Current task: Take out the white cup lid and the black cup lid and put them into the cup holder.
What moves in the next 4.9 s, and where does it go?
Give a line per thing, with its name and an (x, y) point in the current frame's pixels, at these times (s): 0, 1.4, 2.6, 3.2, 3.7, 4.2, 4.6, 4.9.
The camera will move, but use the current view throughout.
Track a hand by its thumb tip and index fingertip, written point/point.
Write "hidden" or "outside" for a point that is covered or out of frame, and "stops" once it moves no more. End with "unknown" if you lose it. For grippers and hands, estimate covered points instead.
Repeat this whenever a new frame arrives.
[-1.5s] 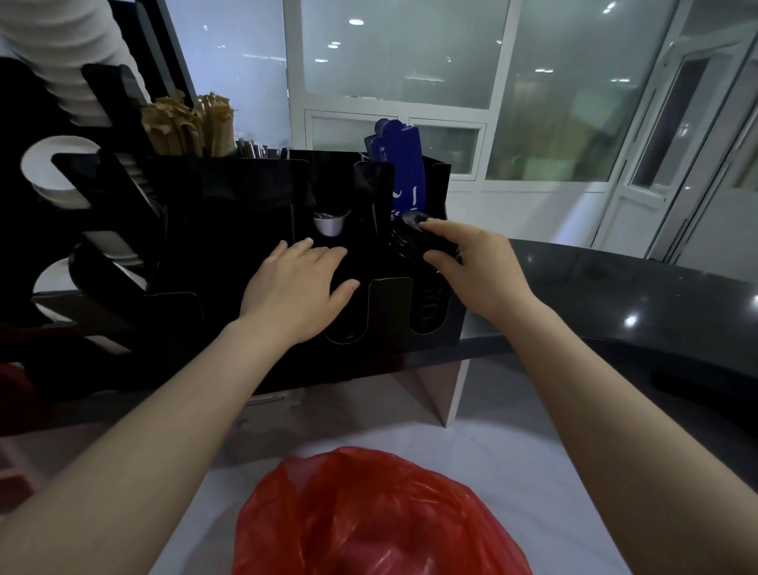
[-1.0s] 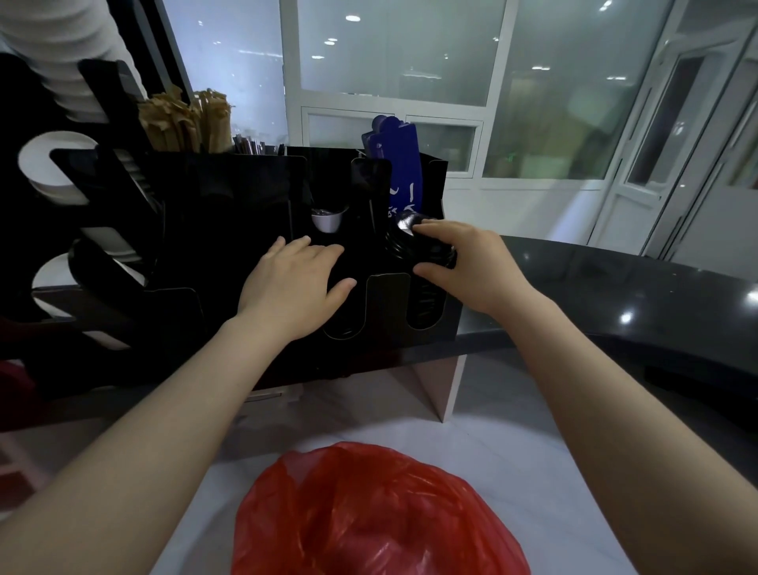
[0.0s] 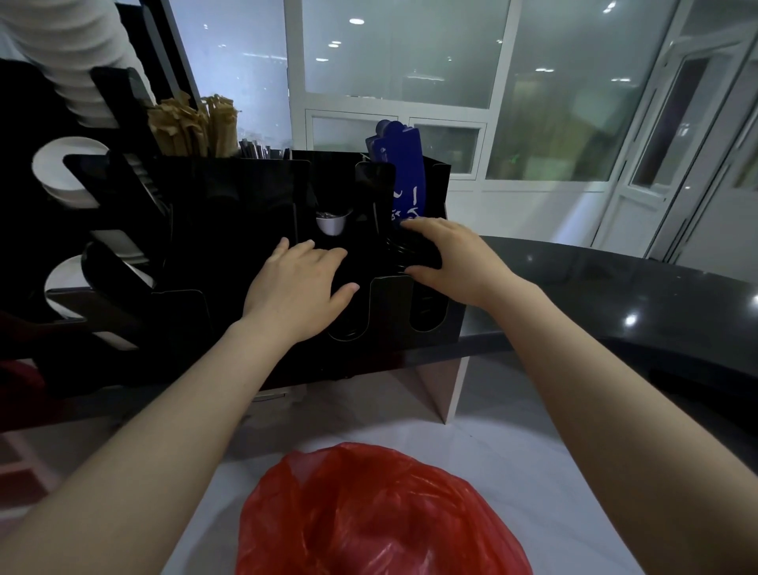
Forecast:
stack of black cup lids: (417, 245) (419, 233) (401, 193) (343, 262) (346, 250) (333, 258) (328, 264) (341, 293)
left hand: (355, 282)/(342, 245) (351, 285)/(344, 243) (353, 230)/(356, 206) (346, 264)/(344, 242) (298, 326)/(291, 259) (301, 332)/(291, 257) (291, 335)/(288, 258) (292, 336)/(289, 260)
right hand: (408, 269)/(403, 220) (403, 262)/(407, 218) (375, 224)/(396, 153) (320, 321)/(328, 199) (336, 297)/(335, 206) (342, 301)/(311, 223) (337, 311)/(312, 232) (331, 331)/(324, 262)

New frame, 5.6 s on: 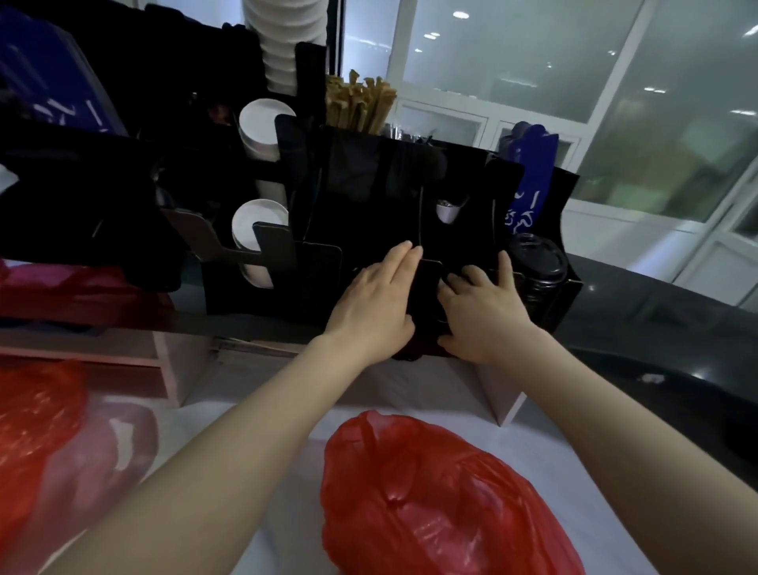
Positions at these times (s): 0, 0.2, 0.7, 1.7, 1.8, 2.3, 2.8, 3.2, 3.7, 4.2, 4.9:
stack of black cup lids: (537, 262) (537, 262) (531, 260) (529, 251) (527, 251) (524, 245) (538, 232) (541, 194) (448, 224) (423, 271) (415, 322)
left hand: (408, 311)/(419, 240) (409, 310)/(419, 240) (407, 311)/(417, 241) (411, 312)/(419, 240) (410, 312)/(420, 241) (412, 314)/(419, 240) (415, 315)/(420, 240) (423, 311)/(419, 237) (476, 240)/(423, 198) (427, 287)/(435, 248) (398, 331)/(412, 288)
right hand: (435, 334)/(436, 269) (431, 338)/(442, 266) (529, 294)/(535, 247) (549, 263)/(544, 229) (551, 262)/(536, 223) (527, 273)/(532, 255) (575, 250)/(567, 245) (591, 215)/(580, 207) (468, 248)/(500, 224) (445, 281)/(445, 241) (405, 373)/(420, 272)

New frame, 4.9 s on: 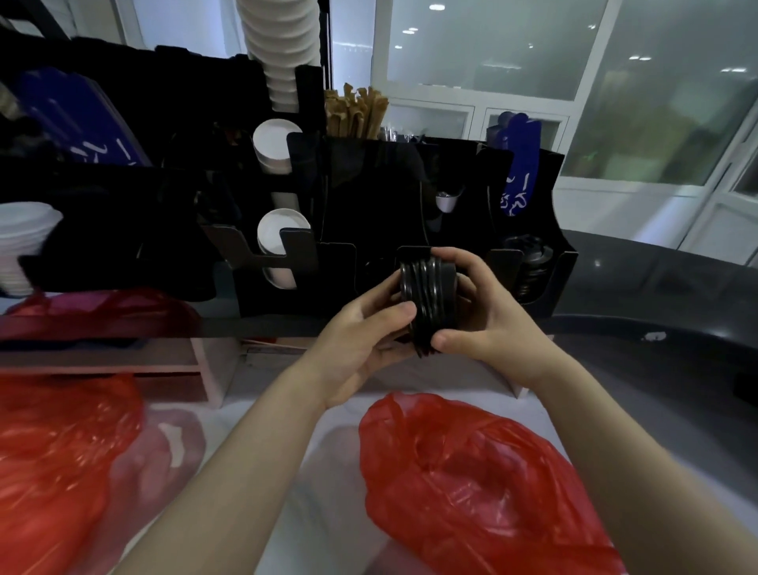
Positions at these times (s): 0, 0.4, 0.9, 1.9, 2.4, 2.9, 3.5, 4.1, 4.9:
stack of black cup lids: (428, 303) (402, 312) (383, 316) (375, 303) (411, 196) (374, 216) (373, 260) (378, 267) (381, 268)
left hand: (416, 308)/(423, 271) (386, 316)/(397, 281) (358, 309)/(387, 288) (390, 314)/(388, 273) (365, 270)/(347, 214) (346, 323)/(345, 257) (349, 329)/(345, 264) (351, 331)/(345, 264) (357, 334)/(354, 263)
right hand: (426, 343)/(429, 256) (388, 354)/(397, 263) (379, 357)/(384, 265) (358, 352)/(381, 244) (383, 233)/(425, 160) (365, 262)/(362, 187) (358, 292)/(360, 229) (363, 285)/(373, 246) (376, 289)/(381, 243)

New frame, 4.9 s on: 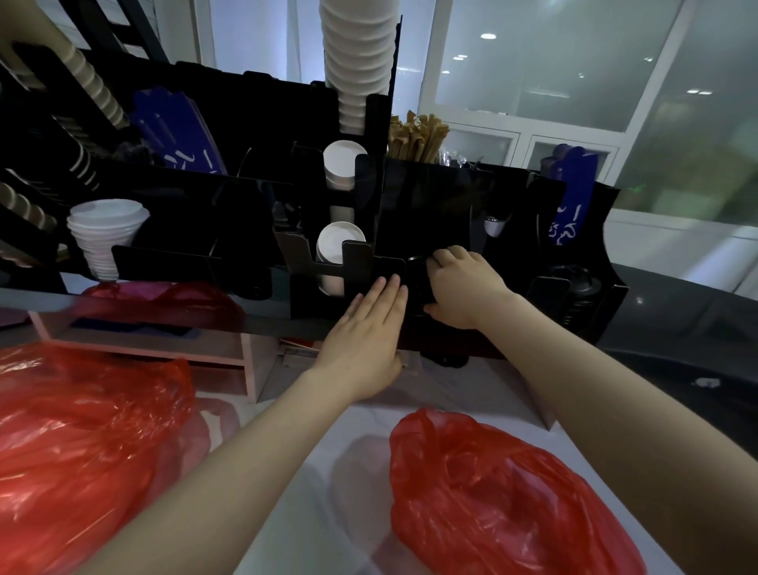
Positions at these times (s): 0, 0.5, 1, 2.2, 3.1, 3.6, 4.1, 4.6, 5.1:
stack of black cup lids: (576, 282) (576, 282) (579, 283) (577, 251) (194, 202) (249, 249) (258, 273) hidden hidden
left hand: (400, 346)/(404, 278) (464, 328)/(471, 261) (487, 311)/(500, 251) (475, 326)/(483, 264) (152, 292)/(139, 224) (156, 297)/(156, 237) (155, 300)/(156, 242) (94, 299)/(81, 235) (35, 302)/(26, 247)
right hand: (420, 304)/(428, 261) (509, 317)/(511, 269) (582, 314)/(581, 277) (577, 276)/(592, 242) (207, 236)/(201, 199) (257, 270)/(254, 254) (261, 306)/(259, 261) (134, 246)/(140, 222) (94, 237)/(93, 211)

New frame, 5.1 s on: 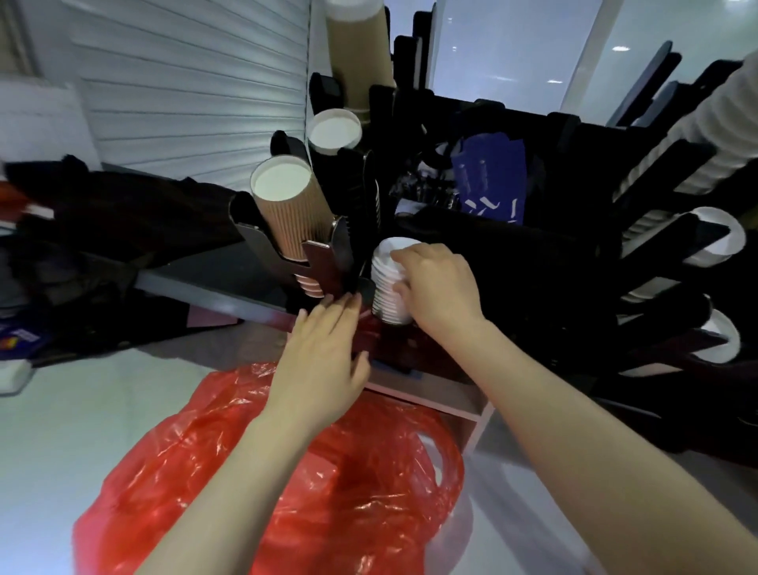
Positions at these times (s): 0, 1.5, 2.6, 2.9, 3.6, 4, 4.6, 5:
stack of white cup lids: (394, 260) (395, 259) (482, 274) (474, 277) (475, 289) (472, 299) (473, 298) (485, 301)
left hand: (364, 350)/(357, 291) (375, 352)/(371, 297) (410, 341)/(410, 282) (416, 333)/(416, 272) (412, 339)/(412, 281) (410, 340)/(411, 284) (439, 345)/(440, 274) (530, 439)/(551, 376)
right hand: (399, 281)/(395, 252) (392, 294)/(393, 248) (484, 298)/(495, 254) (490, 298)/(479, 257) (496, 307)/(482, 277) (506, 300)/(472, 295) (499, 317)/(477, 306) (592, 438)/(567, 395)

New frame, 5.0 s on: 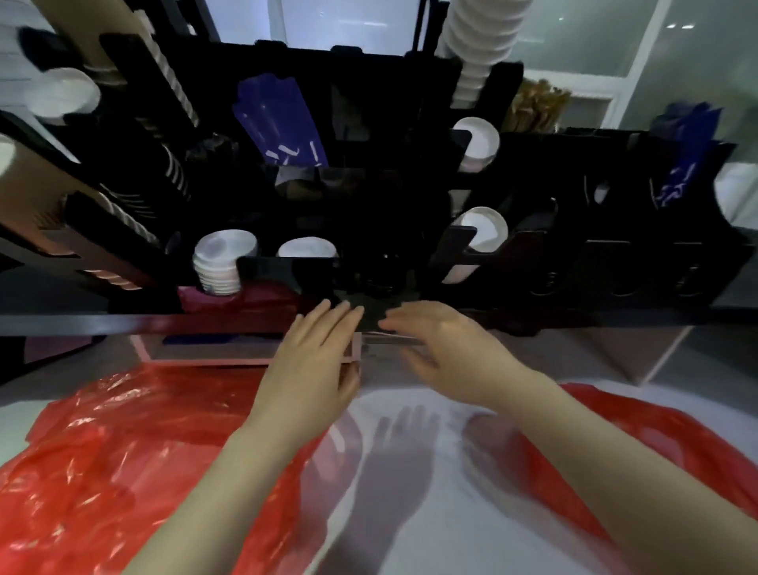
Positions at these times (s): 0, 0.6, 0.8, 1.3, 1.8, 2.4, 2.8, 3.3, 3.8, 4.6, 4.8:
small stack of black cup lids: (694, 268) (694, 268) (694, 268) (694, 253) outside (718, 296) (473, 285) (375, 234) (370, 269) (397, 269) (397, 269)
left hand: (354, 362)/(360, 301) (657, 343)/(663, 294) (656, 309)/(661, 254) (617, 273)/(605, 224) (617, 274)/(605, 224) (555, 346)/(540, 295) (377, 351)/(364, 289) (333, 306)/(315, 237) (325, 305)/(316, 244) (457, 342)/(458, 299) (524, 345)/(528, 299)
right hand: (400, 344)/(379, 314) (725, 337)/(703, 317) (747, 287)/(740, 263) (688, 258)/(676, 237) outside (712, 310)/(728, 289) (483, 310)/(477, 278) (375, 264)/(381, 233) (392, 295)/(383, 262) (541, 329)/(534, 294) (634, 314)/(648, 268)

